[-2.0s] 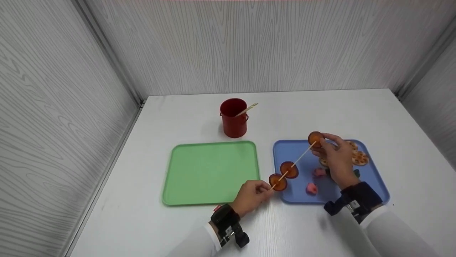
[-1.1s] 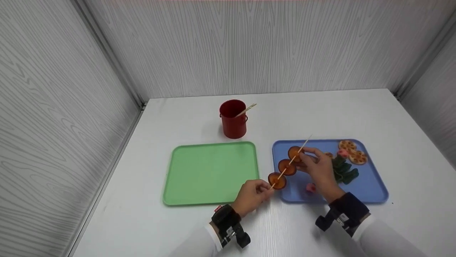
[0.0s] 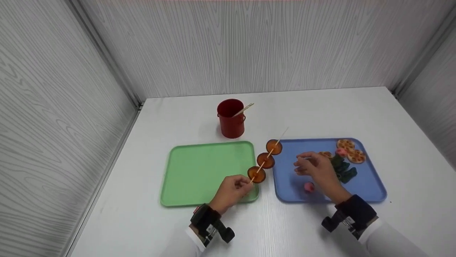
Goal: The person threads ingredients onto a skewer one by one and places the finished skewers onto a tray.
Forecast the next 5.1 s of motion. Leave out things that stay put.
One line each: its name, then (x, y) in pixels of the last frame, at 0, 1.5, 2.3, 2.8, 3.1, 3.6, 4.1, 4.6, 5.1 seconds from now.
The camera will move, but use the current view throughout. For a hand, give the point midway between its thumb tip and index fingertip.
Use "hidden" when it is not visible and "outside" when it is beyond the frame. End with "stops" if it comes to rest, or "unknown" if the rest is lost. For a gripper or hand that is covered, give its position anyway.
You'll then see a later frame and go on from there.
wooden skewer with brown mushrooms: (267, 158) (198, 166) (186, 169) (181, 170) stops
brown mushroom cap: (274, 147) (201, 155) (189, 159) (183, 160) stops
left hand: (250, 182) (191, 188) (178, 188) (176, 189) (175, 192) (177, 191) (180, 177) (209, 146) (231, 122)
right hand: (293, 155) (280, 195) (280, 195) (280, 194) (280, 195) (281, 195) (280, 195) (278, 190) (276, 176)

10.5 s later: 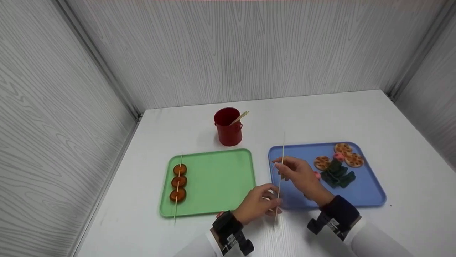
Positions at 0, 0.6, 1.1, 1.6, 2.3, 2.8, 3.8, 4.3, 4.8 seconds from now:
thin wooden skewer: (280, 178) (280, 182) (282, 188) stops
pink meatball: (309, 193) (309, 193) (307, 194) (303, 176) (301, 154) (307, 146) stops
left hand: (279, 195) (279, 199) (279, 205) (278, 207) (275, 206) stops
right hand: (272, 160) (295, 170) (299, 189) (298, 174) (297, 150) (309, 140) stops

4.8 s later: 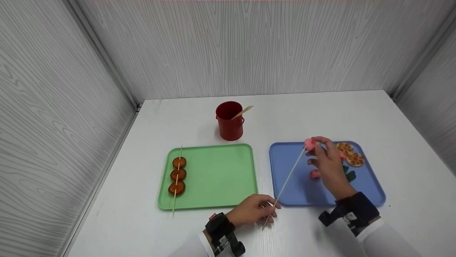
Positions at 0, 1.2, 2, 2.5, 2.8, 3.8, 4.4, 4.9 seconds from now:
thin wooden skewer: (284, 185) (283, 187) (283, 182) (281, 181) stops
pink meatball: (309, 144) (304, 148) (289, 167) (283, 173) (278, 177) (272, 184) (274, 185) (275, 187)
left hand: (275, 206) (275, 205) (278, 199) (277, 196) (275, 194) (271, 193) (272, 196) (272, 198)
right hand: (311, 138) (305, 141) (287, 160) (281, 167) (277, 171) (271, 178) (274, 176) (291, 164)

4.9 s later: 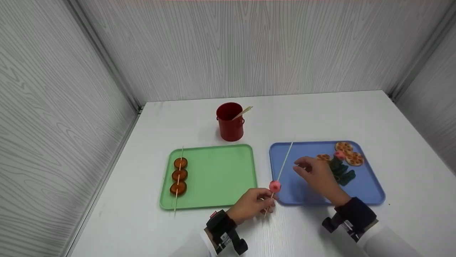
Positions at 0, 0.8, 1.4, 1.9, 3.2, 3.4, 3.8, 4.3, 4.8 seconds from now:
pink meatball: hidden hidden (310, 171) (302, 168) (305, 143) (307, 141) stops
right hand: (291, 163) (303, 166) (305, 171) (297, 163) (303, 139) (306, 139) (308, 139) stops

